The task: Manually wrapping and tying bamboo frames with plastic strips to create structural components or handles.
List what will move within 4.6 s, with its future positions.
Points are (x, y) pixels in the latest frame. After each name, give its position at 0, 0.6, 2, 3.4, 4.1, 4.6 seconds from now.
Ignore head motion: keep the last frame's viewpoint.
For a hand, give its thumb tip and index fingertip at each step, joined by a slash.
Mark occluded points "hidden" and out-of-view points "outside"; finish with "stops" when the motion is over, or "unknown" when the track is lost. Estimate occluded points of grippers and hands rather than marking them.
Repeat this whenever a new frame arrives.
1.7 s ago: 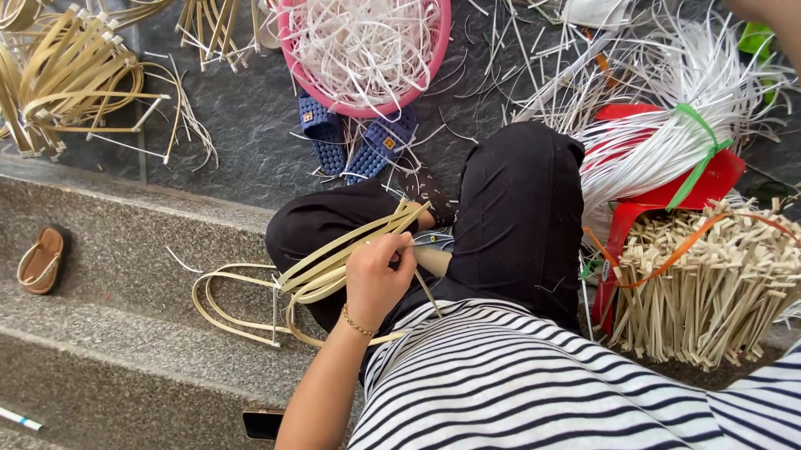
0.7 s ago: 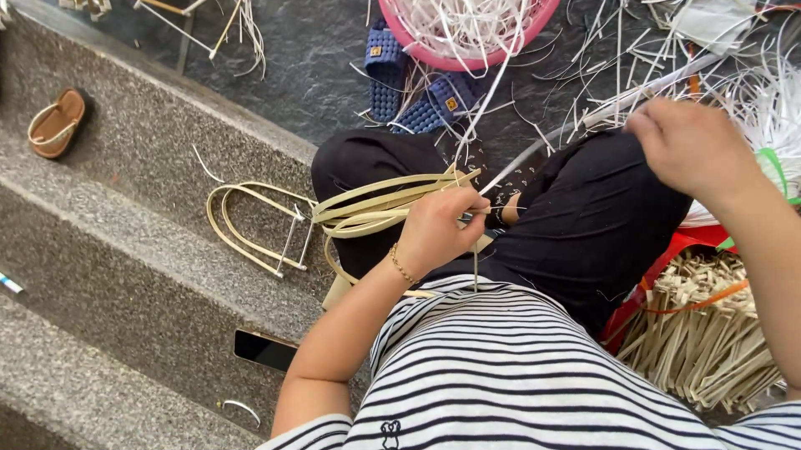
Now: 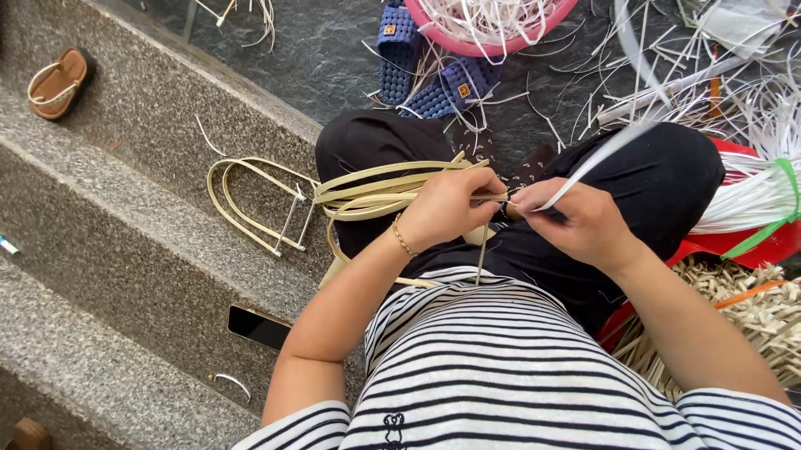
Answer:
white plastic strip: (601, 153) (556, 133) (512, 130) (566, 145) (506, 135) (515, 139)
left hand: (495, 205)/(498, 191) (499, 205)/(507, 193) (491, 210)/(506, 194) (504, 202)/(502, 193) (521, 225)/(509, 219) (485, 201)/(490, 195)
right hand: (526, 214)/(524, 203) (521, 217)/(513, 203) (507, 189)/(512, 191) (522, 236)/(508, 191) (501, 171)/(518, 175) (507, 204)/(496, 195)

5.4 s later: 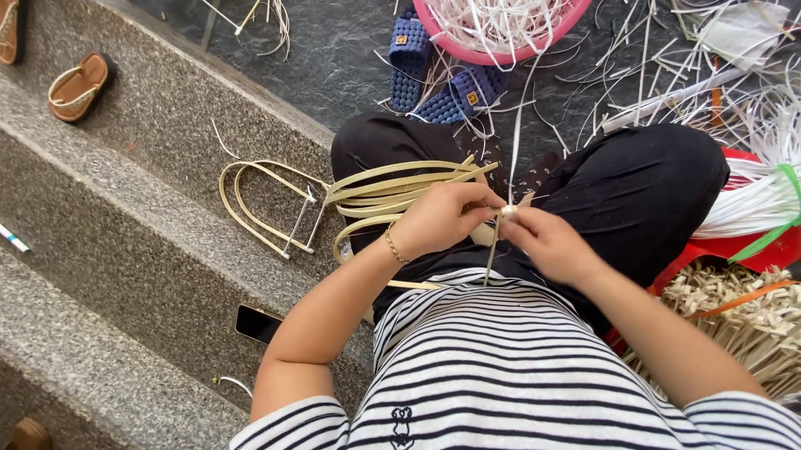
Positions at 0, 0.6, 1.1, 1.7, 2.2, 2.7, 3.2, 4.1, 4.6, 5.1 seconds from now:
U-shaped bamboo frame with crossbar: (418, 247) (415, 251) (413, 243) (405, 242) (418, 251) (411, 239) (416, 244) (434, 245) (435, 230) (410, 208)
white plastic strip: (516, 148) (509, 152) (493, 209) (601, 173) (488, 163) (559, 188) (511, 183) (514, 160) (526, 154) (551, 157)
left hand: (494, 217)/(502, 205) (490, 225)/(493, 215) (488, 209)/(497, 205) (489, 199)/(485, 192) (486, 226)/(487, 216) (480, 199)/(486, 189) (490, 211)/(495, 201) (463, 197)/(482, 188) (461, 177)/(455, 162) (407, 136)/(393, 131)
right hand: (504, 231)/(501, 235) (481, 219)/(472, 227) (504, 223)/(494, 221) (618, 217)/(600, 218) (488, 180)/(488, 190) (495, 269)/(488, 252) (536, 151)/(524, 161) (498, 198)/(478, 185) (473, 226)/(464, 213) (709, 227)/(701, 216)

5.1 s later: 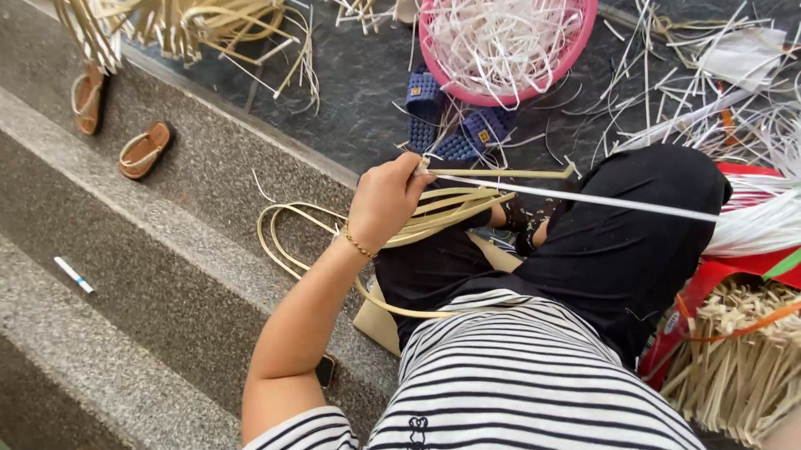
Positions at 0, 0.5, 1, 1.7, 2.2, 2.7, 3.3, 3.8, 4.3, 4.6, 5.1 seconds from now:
U-shaped bamboo frame with crossbar: (432, 238) (477, 272) (465, 265) (471, 266) (474, 267) (463, 263) (463, 270) (448, 260) (471, 283) (461, 267) (462, 269)
white plastic strip: (576, 198) (616, 227) (470, 248) (546, 242) (548, 235) (510, 201) (487, 251) (478, 236) (561, 274) (488, 269) (487, 255)
left hand: (429, 174)/(417, 170) (475, 253)/(465, 245) (467, 240)/(465, 230) (474, 258)/(469, 247) (476, 263)/(475, 254) (477, 252)/(475, 245) (475, 247)/(472, 241) (471, 239)/(460, 226) (480, 274)/(467, 267) (480, 252)/(475, 245) (482, 259)/(485, 250)
right hand: (753, 266)/(742, 255) (486, 235)/(490, 249) (472, 265)/(455, 269) (503, 219)/(495, 233) (513, 218)/(506, 233) (517, 208)/(507, 203) (493, 247)/(489, 265) (495, 285)/(479, 262) (497, 239)/(502, 255) (492, 289)/(485, 293) (496, 265)/(485, 274)

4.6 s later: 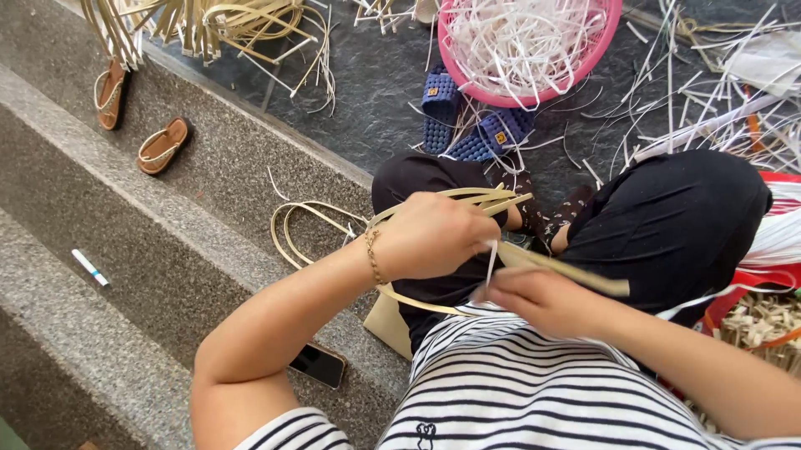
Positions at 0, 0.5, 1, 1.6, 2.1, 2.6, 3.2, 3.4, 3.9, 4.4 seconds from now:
U-shaped bamboo frame with crossbar: (463, 266) (465, 269) (464, 269) (468, 264) (481, 281) (464, 269) (463, 267) (458, 258) (458, 262) (459, 268)
white plastic strip: (491, 269) (490, 254) (495, 257) (616, 234) (544, 274) (501, 276) (517, 218) (503, 271) stops
left hand: (483, 251)/(478, 244) (484, 258)/(487, 249) (485, 257)/(483, 252) (495, 256)/(480, 247) (499, 288)/(485, 278) (494, 259)/(493, 255) (494, 264)/(481, 254) (490, 247)/(484, 244) (490, 257)/(479, 254) (498, 268)/(489, 264)
right hand: (496, 289)/(488, 293) (499, 265)/(488, 273) (504, 251)/(494, 257) (520, 215)/(515, 214) (542, 251)/(523, 243) (506, 291)/(496, 308) (530, 217)/(524, 234) (518, 295)/(501, 295) (508, 298)/(491, 298) (514, 266)/(508, 275)

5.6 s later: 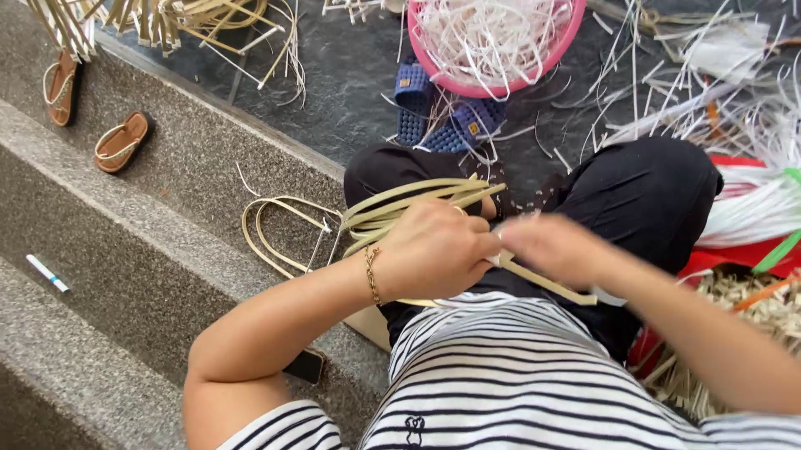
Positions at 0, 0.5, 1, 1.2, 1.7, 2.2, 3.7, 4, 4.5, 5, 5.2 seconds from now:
U-shaped bamboo frame with crossbar: (444, 260) (432, 253) (427, 248) (434, 256) (430, 253) (423, 253) (420, 247) (417, 245) (417, 244) (418, 245) (413, 240)
white plastic strip: (498, 244) (506, 221) (505, 235) (490, 258) (499, 237) (506, 222) (492, 253) (496, 248) (492, 263) (499, 251) (507, 244)
left hand: (489, 267)/(478, 256) (480, 250)/(467, 244) (476, 244)/(467, 241) (484, 261)/(482, 254) (486, 262)/(477, 256) (483, 250)/(473, 246) (488, 252)/(482, 248) (488, 244)/(478, 240) (487, 250)/(480, 249) (492, 257)/(490, 253) (492, 241)/(478, 238)
right hand: (509, 242)/(506, 251) (520, 219)/(519, 235) (515, 251)/(508, 255) (500, 270)/(493, 271) (504, 232)/(501, 241) (522, 224)/(520, 228) (500, 273)/(490, 275) (514, 275)/(499, 276) (500, 286)/(488, 288) (509, 250)/(501, 260) (524, 260)/(513, 263)

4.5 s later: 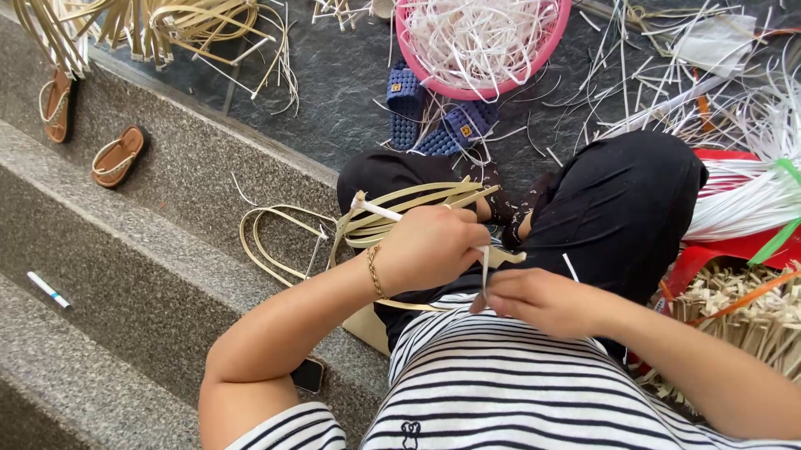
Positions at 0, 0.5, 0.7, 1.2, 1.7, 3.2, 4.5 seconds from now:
U-shaped bamboo frame with crossbar: (408, 250) (409, 251) (404, 247) (408, 247) (408, 250) (397, 257) (357, 275)
white plastic strip: (484, 265) (491, 252) (497, 245) (489, 259) (495, 259) (427, 153) (442, 223)
left hand: (478, 253)/(471, 251) (483, 260)/(480, 255) (482, 243)/(468, 241) (483, 252)/(476, 249) (490, 266)/(487, 257) (436, 219)/(440, 209) (429, 253)/(435, 257)
right hand: (493, 287)/(482, 291) (501, 251)/(494, 261) (515, 261)/(505, 264) (502, 286)/(496, 289) (505, 259)/(499, 267) (459, 235)/(443, 219) (450, 274)/(442, 277)

